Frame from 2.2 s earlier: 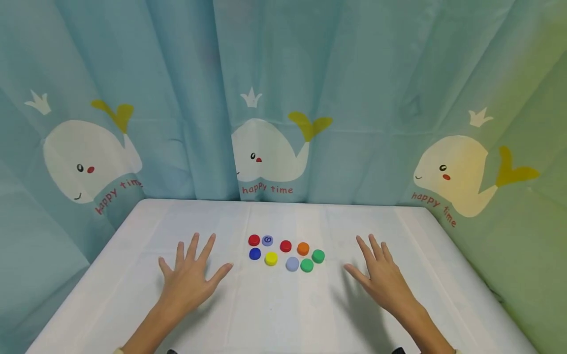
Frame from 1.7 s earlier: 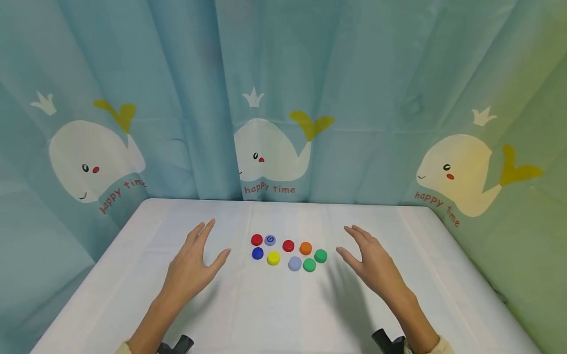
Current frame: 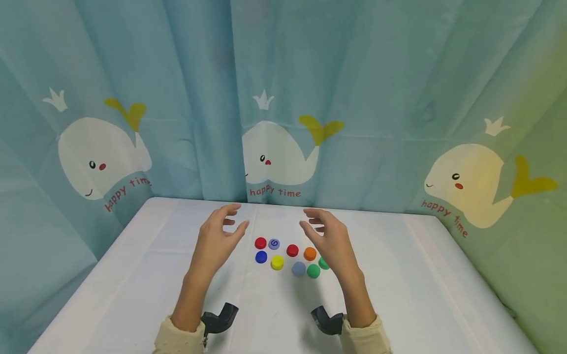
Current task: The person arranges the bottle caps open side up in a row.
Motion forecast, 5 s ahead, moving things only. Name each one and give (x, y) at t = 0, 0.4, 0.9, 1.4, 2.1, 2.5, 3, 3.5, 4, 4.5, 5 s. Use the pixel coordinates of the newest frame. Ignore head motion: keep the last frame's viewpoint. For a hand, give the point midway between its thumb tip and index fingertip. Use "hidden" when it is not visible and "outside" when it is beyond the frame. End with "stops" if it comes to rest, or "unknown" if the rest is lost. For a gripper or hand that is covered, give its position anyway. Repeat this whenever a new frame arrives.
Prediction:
left hand: (242, 216) (245, 221) (253, 234) (253, 243) (254, 248) (254, 248) (256, 252) (258, 255) (259, 257) stops
right hand: (303, 219) (292, 224) (275, 238) (271, 244) (269, 246) (265, 252) (261, 258) (263, 258) (264, 259) stops

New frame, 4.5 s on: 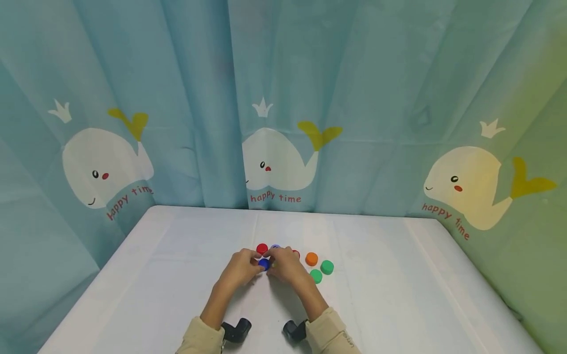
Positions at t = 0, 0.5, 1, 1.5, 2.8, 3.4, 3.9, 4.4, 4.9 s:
dark blue bottle cap: (264, 264) (266, 264) (269, 260) (271, 259) (271, 255) (275, 253) (277, 253) (275, 253) (273, 264)
left hand: (262, 264) (263, 264) (265, 262) (267, 259) (268, 257) (272, 252) (274, 250) (274, 254) (272, 266)
right hand: (264, 267) (264, 268) (265, 266) (268, 263) (267, 260) (274, 255) (277, 252) (275, 257) (273, 268)

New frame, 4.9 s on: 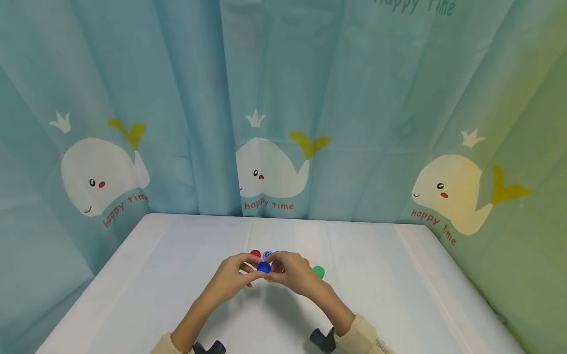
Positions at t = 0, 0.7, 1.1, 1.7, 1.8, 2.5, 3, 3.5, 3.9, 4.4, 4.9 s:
dark blue bottle cap: (264, 267) (265, 273) (263, 276) (256, 285) (255, 286) (246, 293) (246, 295) stops
left hand: (264, 269) (265, 275) (265, 276) (257, 287) (254, 289) (244, 297) stops
right hand: (264, 272) (266, 277) (265, 280) (257, 289) (255, 290) (247, 296) stops

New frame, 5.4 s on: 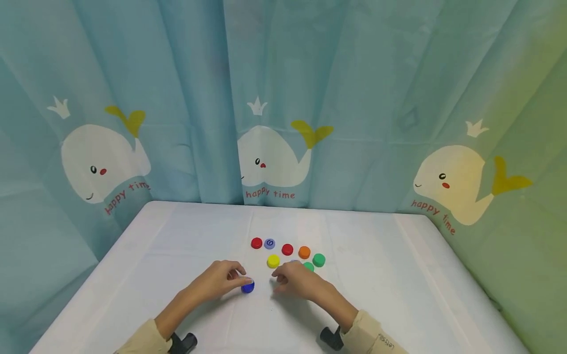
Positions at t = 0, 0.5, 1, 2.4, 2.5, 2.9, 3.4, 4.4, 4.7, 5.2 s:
left hand: (248, 281) (245, 263) (251, 252) (252, 238) (252, 238) (251, 239) (251, 241) (252, 245) (252, 243) (254, 239)
right hand: (272, 287) (287, 269) (286, 259) (265, 238) (265, 238) (261, 239) (258, 241) (256, 245) (256, 244) (260, 241)

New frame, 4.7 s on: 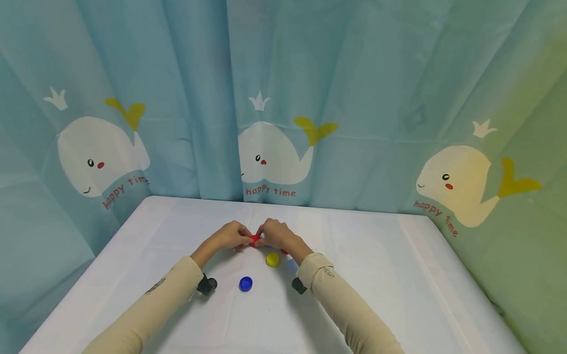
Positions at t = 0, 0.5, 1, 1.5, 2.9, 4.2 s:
red bottle cap: (254, 240) (258, 236) (260, 234) (263, 231) (272, 238) (276, 247)
left hand: (251, 241) (254, 237) (257, 233) (262, 231) (270, 239) (273, 251)
right hand: (255, 242) (260, 240) (262, 236) (264, 231) (273, 242) (277, 251)

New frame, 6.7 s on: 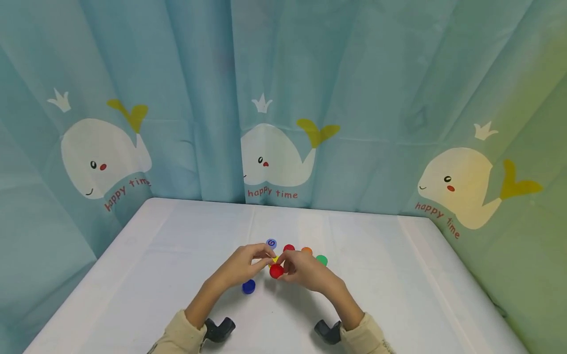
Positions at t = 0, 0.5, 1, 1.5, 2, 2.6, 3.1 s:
red bottle cap: (276, 270) (270, 279) (270, 290) (269, 289) (265, 292) stops
left hand: (273, 262) (271, 279) (269, 283) (266, 262) (264, 256) (265, 259) (269, 260)
right hand: (279, 274) (272, 285) (272, 293) (278, 294) (273, 300) (278, 283) (278, 269)

